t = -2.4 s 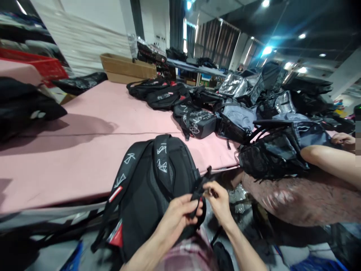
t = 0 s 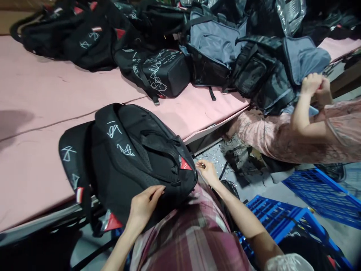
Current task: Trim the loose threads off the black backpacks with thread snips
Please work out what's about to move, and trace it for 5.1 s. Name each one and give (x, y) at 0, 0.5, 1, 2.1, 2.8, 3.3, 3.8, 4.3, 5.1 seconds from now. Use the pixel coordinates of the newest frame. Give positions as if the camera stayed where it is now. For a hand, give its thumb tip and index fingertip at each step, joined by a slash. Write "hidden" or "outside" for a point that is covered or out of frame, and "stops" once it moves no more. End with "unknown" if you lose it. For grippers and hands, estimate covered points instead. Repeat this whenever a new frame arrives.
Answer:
black backpack with white scribble print: (131, 166) (128, 167) (127, 166) (123, 168) (124, 169) (123, 169) (124, 170) (124, 171) (129, 168)
thread snips: (201, 166) (199, 175) (202, 173) (199, 177) (202, 172) (198, 169) (197, 171) (197, 172) (202, 190)
left hand: (163, 189)/(164, 190) (179, 179)/(180, 179) (189, 189)/(183, 182) (185, 194)/(187, 193) (186, 195)/(187, 194) (185, 198)/(186, 198) (185, 200)/(188, 199) (185, 200)/(187, 198) (153, 221)/(153, 212)
right hand: (196, 165)/(195, 167) (196, 175)/(194, 178) (202, 176)/(202, 172) (200, 179)/(201, 176) (200, 174)/(200, 173) (191, 173)/(194, 178) (190, 174)/(195, 180) (191, 175)/(199, 180) (195, 189)/(196, 193)

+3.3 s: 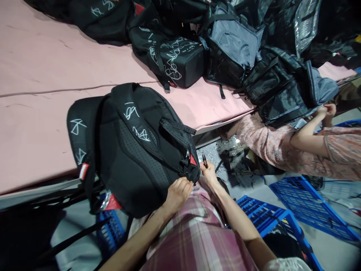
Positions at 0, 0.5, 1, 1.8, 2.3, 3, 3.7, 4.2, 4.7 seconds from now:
black backpack with white scribble print: (135, 151) (135, 152) (135, 152) (142, 150) (144, 153) (143, 152) (143, 152) (148, 148) (169, 148)
thread snips: (205, 162) (205, 164) (205, 164) (209, 181) (206, 183) (202, 187) (199, 184) (197, 190) (170, 216)
left hand: (192, 187)/(193, 187) (192, 189)/(194, 188) (191, 189)/(193, 187) (161, 204)/(161, 196) (183, 200)/(183, 204) (186, 189)/(185, 192) (130, 207)/(131, 201) (122, 202)/(135, 198) (153, 197)/(161, 200)
right hand: (199, 165)/(200, 170) (198, 165)/(202, 171) (199, 166)/(205, 171) (203, 179)/(202, 184) (199, 183)/(198, 185) (201, 185)/(198, 185) (194, 186)/(197, 181) (196, 192)/(192, 185) (171, 220)/(161, 215)

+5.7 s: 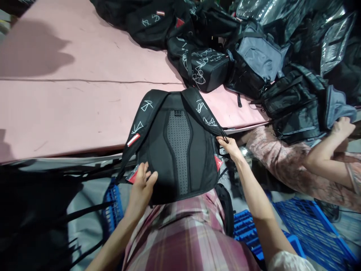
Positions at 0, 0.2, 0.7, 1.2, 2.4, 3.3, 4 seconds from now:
black backpack with white scribble print: (178, 147) (179, 147) (177, 153) (175, 154) (170, 151) (162, 149) (166, 146)
thread snips: (220, 145) (225, 138) (215, 138) (204, 138) (160, 155) (160, 132) (147, 102)
left hand: (151, 173)/(146, 163) (157, 173)/(152, 166) (154, 185)/(154, 180) (162, 190)/(160, 187) (138, 154)/(141, 155) (92, 108)/(108, 106) (118, 109)/(123, 113)

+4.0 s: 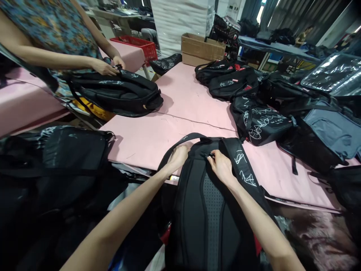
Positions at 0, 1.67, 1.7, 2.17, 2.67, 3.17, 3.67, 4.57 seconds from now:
black backpack with white scribble print: (213, 207) (209, 201) (209, 202) (215, 207) (218, 210) (225, 215) (226, 219) (220, 208)
thread snips: (212, 156) (199, 149) (201, 151) (233, 155) (236, 195) (248, 202) (250, 219) (233, 190)
right hand: (209, 158)/(211, 152) (198, 152)/(199, 149) (199, 154)/(201, 151) (236, 159)/(229, 156) (233, 188)/(234, 194) (244, 196)/(247, 201) (248, 207)/(240, 201) (229, 193)/(229, 193)

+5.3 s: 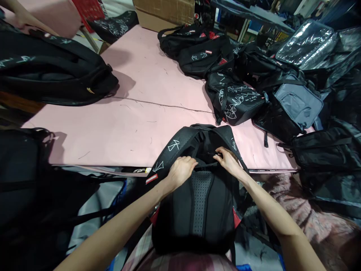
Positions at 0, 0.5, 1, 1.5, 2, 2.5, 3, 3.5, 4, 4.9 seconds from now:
black backpack with white scribble print: (197, 192) (203, 192) (206, 192) (207, 195) (204, 193) (207, 193) (206, 182) (211, 169) (216, 172) (219, 182)
thread snips: (218, 154) (222, 154) (222, 154) (226, 155) (226, 154) (226, 151) (244, 147) (254, 132) (262, 163) (265, 167)
left hand: (196, 163)/(195, 165) (209, 165)/(206, 165) (213, 162)/(212, 162) (210, 163)/(210, 164) (209, 163)/(210, 165) (207, 177)/(217, 173) (207, 125)/(210, 125) (238, 121)/(236, 123) (240, 122)/(231, 123) (184, 158)/(181, 143)
right hand: (215, 156)/(214, 152) (223, 156)/(224, 153) (222, 156)/(222, 151) (226, 157)/(223, 156) (217, 158)/(216, 159) (224, 155)/(224, 146) (251, 148)/(249, 141) (245, 135)/(244, 136) (254, 163)/(255, 168) (256, 167)/(255, 172)

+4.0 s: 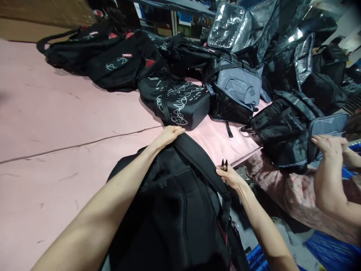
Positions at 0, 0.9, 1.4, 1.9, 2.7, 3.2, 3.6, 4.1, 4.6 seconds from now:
black backpack with white scribble print: (172, 209) (175, 226) (168, 223) (167, 214) (169, 231) (170, 246) (172, 245) (169, 246) outside
thread snips: (225, 166) (228, 168) (226, 168) (225, 170) (225, 175) (203, 219) (210, 236) (206, 214) (200, 191)
left hand: (185, 130)/(175, 136) (100, 234)/(88, 211) (86, 168)/(95, 168) (87, 171)/(108, 174) (90, 194)/(96, 185) (142, 270)/(143, 251) outside/(131, 266) (89, 256)/(108, 247) unknown

